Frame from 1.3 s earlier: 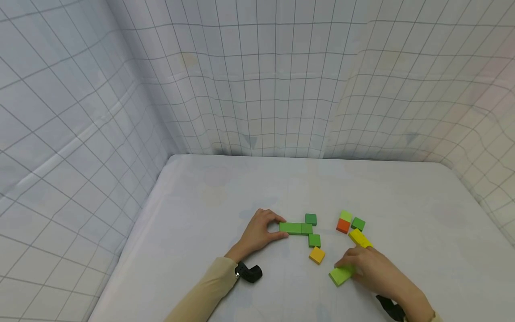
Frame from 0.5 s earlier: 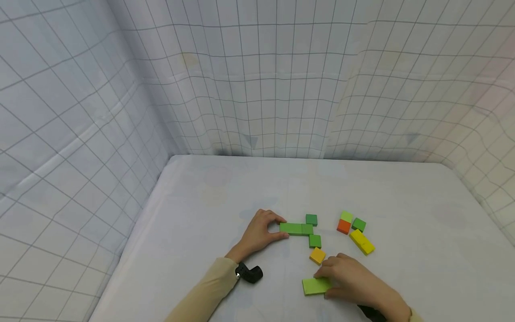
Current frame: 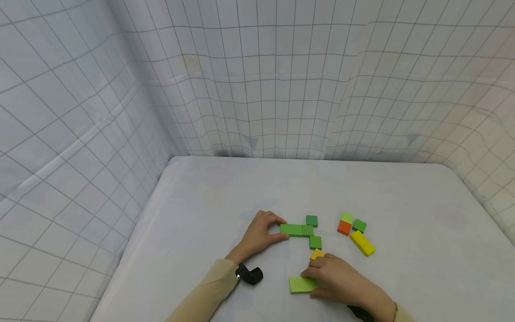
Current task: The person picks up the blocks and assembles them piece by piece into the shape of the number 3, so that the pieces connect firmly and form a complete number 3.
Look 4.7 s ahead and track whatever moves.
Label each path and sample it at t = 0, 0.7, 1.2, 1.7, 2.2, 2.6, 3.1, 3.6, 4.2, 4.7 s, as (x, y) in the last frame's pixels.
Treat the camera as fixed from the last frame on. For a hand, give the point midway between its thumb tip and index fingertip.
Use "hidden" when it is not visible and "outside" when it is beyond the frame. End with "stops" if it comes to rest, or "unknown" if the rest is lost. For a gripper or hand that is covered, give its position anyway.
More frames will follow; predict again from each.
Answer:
long light green block: (303, 284) (297, 280) (295, 268) (297, 265) stops
right hand: (299, 288) (295, 284) (295, 271) (297, 268) (301, 269) (301, 269) (302, 269) (302, 269) (332, 242) (359, 248)

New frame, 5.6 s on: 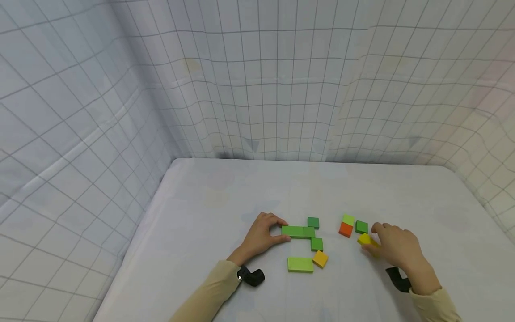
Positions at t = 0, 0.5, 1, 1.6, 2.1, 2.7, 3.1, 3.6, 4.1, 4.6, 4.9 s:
red square block: (346, 230) (345, 229) (342, 228) (340, 235) (340, 253) (339, 279) (328, 290) (300, 293) (285, 283) (280, 278) (279, 274)
right hand: (358, 242) (338, 235) (332, 230) (330, 237) (333, 255) (331, 283) (320, 295) (295, 297) (278, 285) (272, 279) (272, 276)

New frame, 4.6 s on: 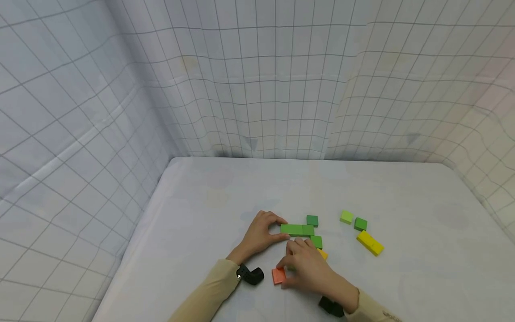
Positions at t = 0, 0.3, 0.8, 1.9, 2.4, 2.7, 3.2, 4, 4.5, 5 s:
red square block: (279, 276) (278, 272) (278, 267) (278, 261) stops
right hand: (271, 278) (270, 275) (271, 270) (273, 264) stops

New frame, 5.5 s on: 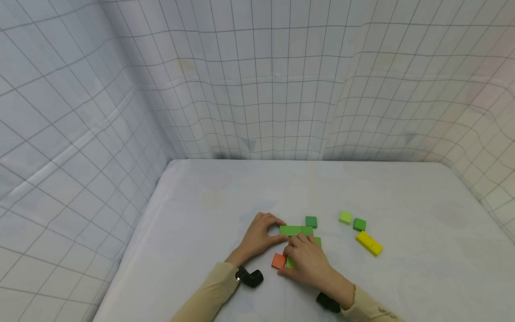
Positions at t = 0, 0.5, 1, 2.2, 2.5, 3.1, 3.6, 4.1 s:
light green square block: (345, 217) (345, 217) (345, 217) (319, 205) (318, 206) (310, 208) stops
right hand: (274, 265) (276, 262) (328, 221) (313, 206) (312, 205) (304, 207) (304, 208) (337, 222)

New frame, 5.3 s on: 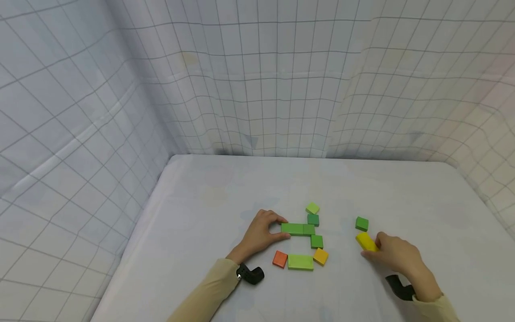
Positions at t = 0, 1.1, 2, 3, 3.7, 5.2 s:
long yellow block: (369, 244) (328, 205) (326, 199) (296, 195) (300, 197) (298, 200)
right hand: (361, 252) (322, 212) (321, 199) (293, 194) stops

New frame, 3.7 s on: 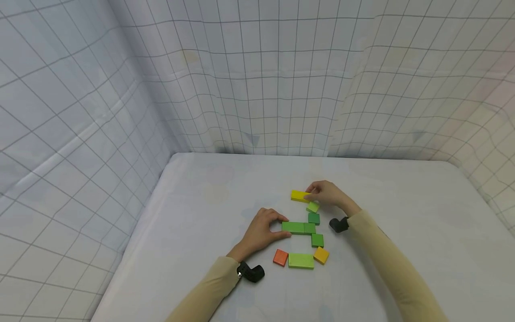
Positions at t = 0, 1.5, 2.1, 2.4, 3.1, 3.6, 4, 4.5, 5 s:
green square block: (362, 222) (362, 222) (362, 222) (362, 223) (352, 215) (330, 193) (323, 190) (303, 181) (289, 183)
right hand: (298, 196) (297, 196) (348, 209) (357, 224) (345, 218) (324, 196) (315, 189) (297, 182) (284, 183)

